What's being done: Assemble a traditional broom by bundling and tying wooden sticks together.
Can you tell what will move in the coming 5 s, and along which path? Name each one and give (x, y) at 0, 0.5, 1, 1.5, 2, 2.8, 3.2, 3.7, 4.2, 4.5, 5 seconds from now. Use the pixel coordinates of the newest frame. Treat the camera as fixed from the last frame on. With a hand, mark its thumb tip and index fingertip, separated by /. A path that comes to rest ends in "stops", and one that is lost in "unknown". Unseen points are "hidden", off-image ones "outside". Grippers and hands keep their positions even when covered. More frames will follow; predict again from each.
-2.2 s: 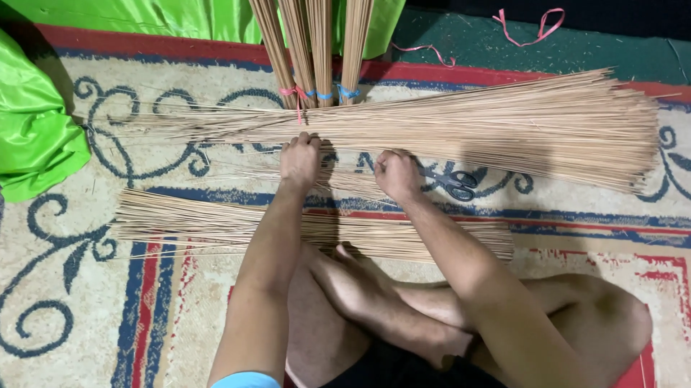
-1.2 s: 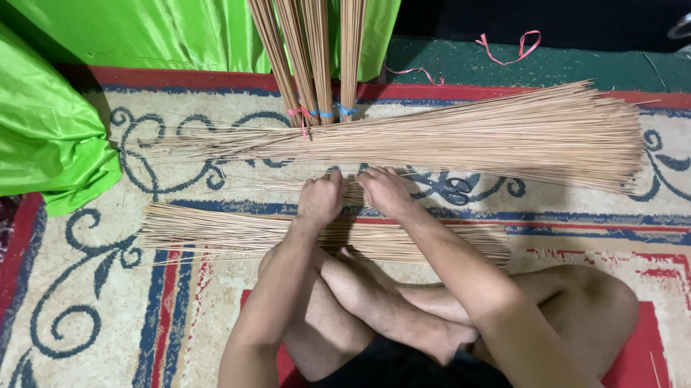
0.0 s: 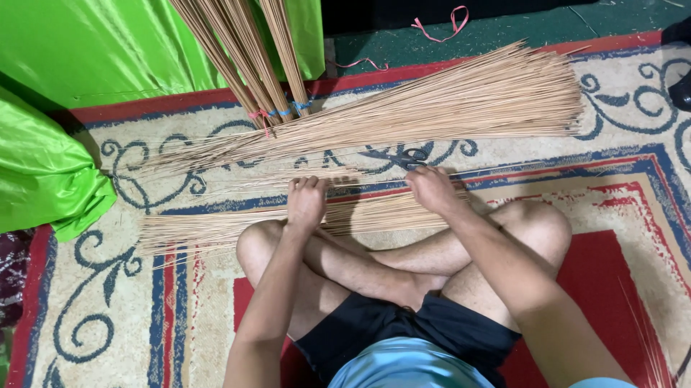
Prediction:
thin wooden stick: (367, 182) (374, 194) (337, 193) (305, 199) (314, 198) (310, 201) (309, 199) hidden hidden hidden hidden
left hand: (329, 190)/(325, 189) (374, 200)/(371, 199) (339, 193)/(334, 193) (337, 200)/(337, 198) (337, 201)/(335, 200) (329, 204)/(323, 204) (326, 204)/(322, 202) (329, 198)/(325, 196) (321, 183)/(318, 179) (322, 179)/(318, 179) (337, 198)/(336, 196)
right hand: (410, 186)/(409, 185) (382, 201)/(384, 200) (460, 190)/(459, 194) (452, 189)/(465, 192) (465, 178)/(474, 187) (457, 171)/(468, 183) (456, 170)/(466, 182) (418, 185)/(422, 183) (355, 187)/(358, 185) (351, 191)/(354, 187) (361, 195)/(363, 192)

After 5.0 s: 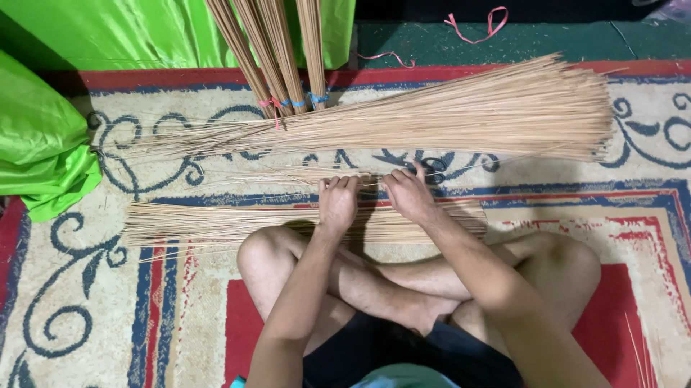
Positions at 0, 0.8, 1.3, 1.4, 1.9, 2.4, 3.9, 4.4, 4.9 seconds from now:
few long thin wooden sticks: (368, 184) (401, 204) (374, 202) (381, 206) (340, 200) (340, 203) stops
left hand: (359, 188)/(358, 186) (399, 209)/(395, 210) (352, 203)/(347, 202) (374, 212)/(372, 208) (373, 203)/(370, 202) (365, 209)/(366, 206) (363, 212)/(360, 211) stops
right hand: (385, 188)/(386, 184) (407, 209)/(410, 206) (455, 210)/(455, 206) (438, 215)/(438, 212) (481, 220)/(476, 220) (493, 221)/(493, 219) (484, 224)/(481, 222) (483, 223)/(481, 220) (475, 222)/(472, 218)

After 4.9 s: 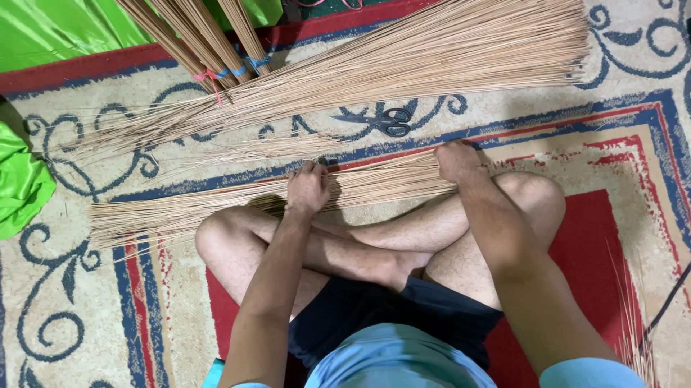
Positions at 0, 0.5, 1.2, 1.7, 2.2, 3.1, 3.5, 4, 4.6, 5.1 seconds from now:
few long thin wooden sticks: (304, 177) (305, 173) (317, 151) (319, 156) (323, 159) (347, 153) (355, 155) (368, 155) (387, 153) (429, 147)
left hand: (327, 178)/(325, 176) (334, 183)/(328, 175) (312, 154)/(309, 158) (312, 161)/(311, 170) (316, 166)/(316, 174) (324, 168)/(328, 162) (335, 170)/(338, 168) (319, 172)/(319, 171) (321, 170)/(325, 170) (340, 172)/(345, 171)
right hand: (445, 169)/(443, 166) (443, 170)/(441, 167) (447, 122)/(458, 108) (446, 125)/(458, 106) (449, 128)/(462, 106) (406, 156)/(403, 158) (370, 165)/(370, 162) (412, 158)/(410, 157) (405, 157)/(404, 157) (374, 161)/(371, 160)

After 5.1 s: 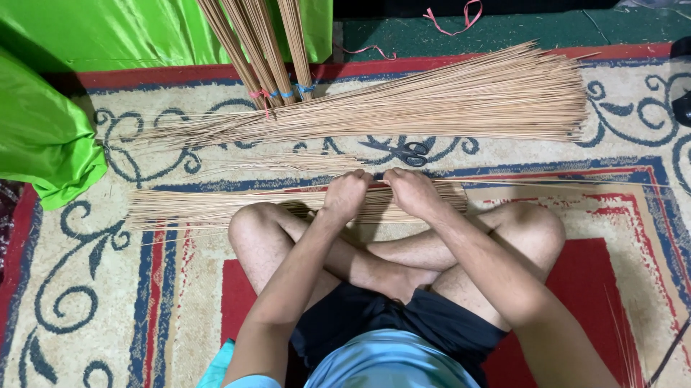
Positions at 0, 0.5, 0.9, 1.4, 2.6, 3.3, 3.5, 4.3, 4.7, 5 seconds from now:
black-handled scissors: (402, 152) (402, 152) (402, 152) (402, 152) (388, 156) (364, 164) (362, 168) (395, 151) stops
few long thin wooden sticks: (443, 180) (456, 188) (466, 185) (459, 191) (426, 193) (421, 199) (421, 199) (421, 202) (424, 196) (433, 193)
left hand: (360, 193)/(364, 193) (353, 189)/(356, 190) (326, 167)/(329, 154) (342, 172)/(346, 160) (349, 177)/(355, 170) (353, 178)/(362, 174) (352, 178)/(360, 174) (352, 180)/(358, 173) (345, 179)/(351, 171) (331, 174)/(336, 166)
right hand: (391, 187)/(388, 186) (385, 188)/(385, 187) (396, 180)/(392, 182) (390, 182)/(386, 187) (395, 185)/(409, 166) (378, 166)/(381, 159) (372, 167)/(375, 157) (409, 159)/(414, 153) (394, 162)/(396, 166) (399, 187)/(392, 194)

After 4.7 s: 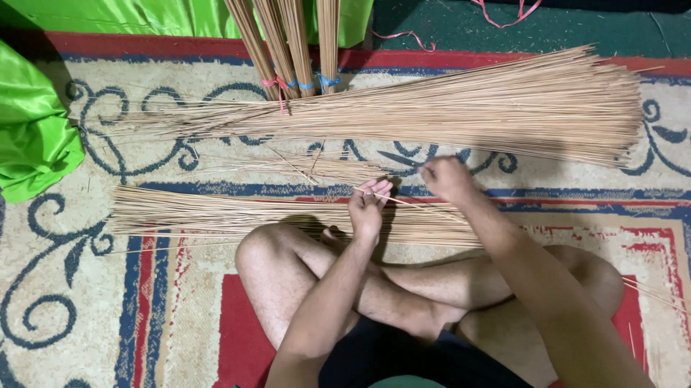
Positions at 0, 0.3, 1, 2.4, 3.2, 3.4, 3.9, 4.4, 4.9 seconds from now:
few long thin wooden sticks: (453, 218) (464, 216) (495, 206) (408, 204) (367, 194) stops
left hand: (366, 190)/(374, 181) (352, 183)/(358, 174) (387, 197)/(391, 196) (394, 214)/(390, 212) (350, 198)/(345, 200) (359, 200)/(354, 202) (361, 203)/(359, 204) (358, 205)/(352, 202) (362, 207)/(353, 202)
right hand: (420, 173)/(421, 177) (427, 206)/(417, 211) (411, 203)/(406, 205) (424, 216)/(418, 214) (488, 203)/(481, 204) (488, 205)/(482, 202) (482, 210)/(493, 206) (482, 208)/(494, 205) (487, 207)/(496, 204)

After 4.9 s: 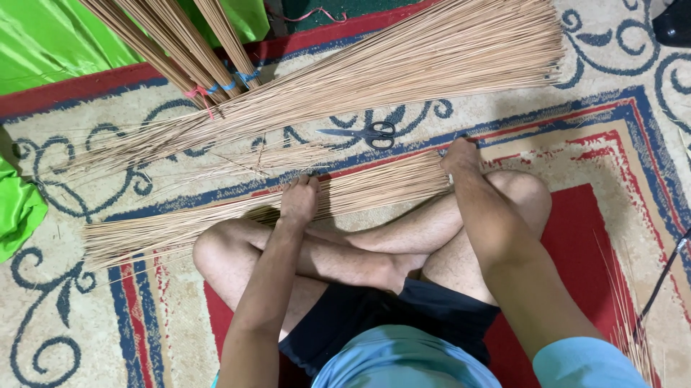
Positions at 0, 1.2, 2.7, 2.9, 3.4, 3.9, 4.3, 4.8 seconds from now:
left hand: (324, 196)/(314, 194) (309, 191)/(308, 183) (268, 183)/(269, 185) (268, 182)/(270, 184) (270, 179)/(274, 181) (270, 167)/(270, 174) (274, 161)/(275, 172) (272, 154)/(272, 158)
right hand: (442, 164)/(451, 159) (439, 155)/(438, 153) (273, 147)/(284, 143) (271, 147)/(283, 145) (275, 147)/(275, 142) (278, 134)/(276, 129) (283, 130)/(282, 128) (282, 136)/(280, 130)

